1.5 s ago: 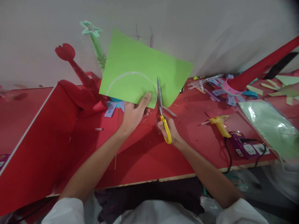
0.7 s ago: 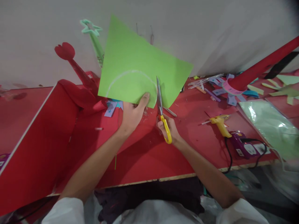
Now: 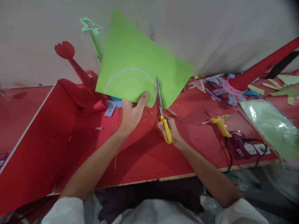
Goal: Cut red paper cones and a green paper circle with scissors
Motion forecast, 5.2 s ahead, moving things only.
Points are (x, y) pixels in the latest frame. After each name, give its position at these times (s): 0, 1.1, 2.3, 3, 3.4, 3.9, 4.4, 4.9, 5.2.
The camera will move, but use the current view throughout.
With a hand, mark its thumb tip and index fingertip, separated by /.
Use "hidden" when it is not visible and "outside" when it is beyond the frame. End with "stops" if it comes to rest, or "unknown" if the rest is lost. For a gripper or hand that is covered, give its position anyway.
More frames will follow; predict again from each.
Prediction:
green paper semicircle: (135, 74) (133, 73) hidden (141, 76) (139, 75) (138, 75) (138, 75) (139, 76) (143, 79)
left hand: (150, 91)/(142, 97) (149, 89)/(138, 103) unknown
right hand: (154, 121)/(161, 124) (154, 123)/(161, 126) (154, 123)/(160, 126) (159, 121)/(156, 122) (158, 121)/(160, 123) (156, 121)/(160, 124) (154, 121)/(161, 124) (156, 122)/(156, 122) (158, 120)/(157, 121)

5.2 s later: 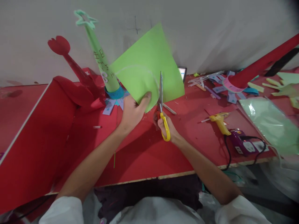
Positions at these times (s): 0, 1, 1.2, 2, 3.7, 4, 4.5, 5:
green paper semicircle: (142, 76) (140, 74) (139, 74) (144, 78) (147, 80) (145, 80) (143, 78) (149, 85)
left hand: (150, 93)/(147, 100) (148, 90)/(147, 96) (148, 90)/(146, 95) (150, 94)/(149, 91) (148, 91)/(139, 100) (145, 92)/(138, 98) (146, 88)/(135, 97) (146, 94)/(135, 100)

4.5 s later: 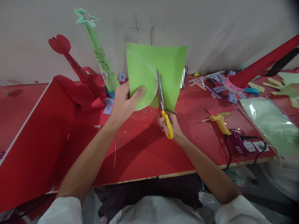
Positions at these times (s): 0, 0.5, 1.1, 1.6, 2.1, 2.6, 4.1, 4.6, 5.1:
green paper semicircle: (144, 77) (150, 84) (146, 80) (146, 82) (147, 84) (144, 83) (147, 90) (146, 92) (147, 96)
left hand: (147, 87)/(136, 96) (146, 93)/(136, 99) (143, 89)/(137, 95) (145, 89)/(135, 96) (145, 87)/(137, 95) (143, 82)/(127, 94) (143, 85)/(128, 96) (143, 87)/(125, 96) (144, 89)/(126, 98)

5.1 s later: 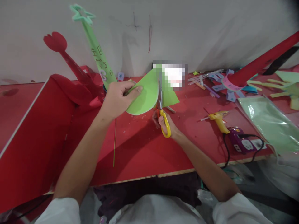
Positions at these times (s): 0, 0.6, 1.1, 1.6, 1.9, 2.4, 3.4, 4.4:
yellow-handled scissors: (162, 111) (162, 111) (161, 111) (162, 111) (161, 111) (161, 111) hidden (143, 126)
green paper semicircle: (146, 95) (142, 94) (143, 98) (141, 99) (142, 101) (139, 102) (122, 100) (124, 71)
left hand: (143, 88)/(124, 97) (140, 88)/(122, 97) (141, 92)/(125, 100) (140, 91)/(121, 99) (142, 95)/(127, 102) (138, 94)/(122, 100) (122, 92)/(110, 96) (127, 73)/(114, 72)

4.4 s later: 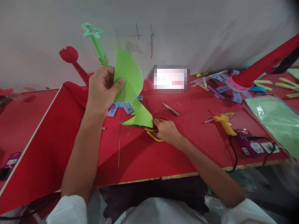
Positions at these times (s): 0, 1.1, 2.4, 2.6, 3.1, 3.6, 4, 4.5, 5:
yellow-handled scissors: (147, 128) (146, 125) (145, 124) (145, 124) (146, 126) (157, 110) (164, 114) stops
green paper semicircle: (128, 77) (144, 91) (150, 98) (144, 91) (136, 85) (127, 85) (137, 92) (147, 100) (146, 97)
left hand: (130, 79)/(119, 79) (142, 93)/(138, 92) (147, 99)/(146, 98) (141, 93)/(139, 93) (133, 85)/(128, 88) (126, 81)/(121, 83) (132, 80)/(125, 91) (144, 88)/(137, 97) (143, 86)/(137, 97)
right hand: (148, 130)/(154, 126) (152, 128)/(151, 122) (154, 121)/(158, 121) (153, 129)/(154, 122) (154, 125)/(150, 122) (158, 124)/(155, 115) (158, 119)/(160, 121) stops

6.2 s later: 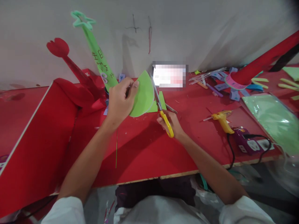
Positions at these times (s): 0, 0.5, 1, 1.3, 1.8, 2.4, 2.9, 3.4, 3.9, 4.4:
green paper semicircle: (143, 95) (145, 100) (143, 99) (145, 101) (144, 101) (143, 101) (142, 101) (141, 101) (140, 102) (139, 98)
left hand: (140, 81)/(132, 94) (143, 88)/(135, 97) (141, 86)/(134, 96) (141, 88)/(136, 97) (141, 88)/(135, 97) (143, 87)/(134, 97) (142, 87)/(134, 97) (141, 86)/(133, 96) (140, 87)/(133, 96) (140, 83)/(133, 90)

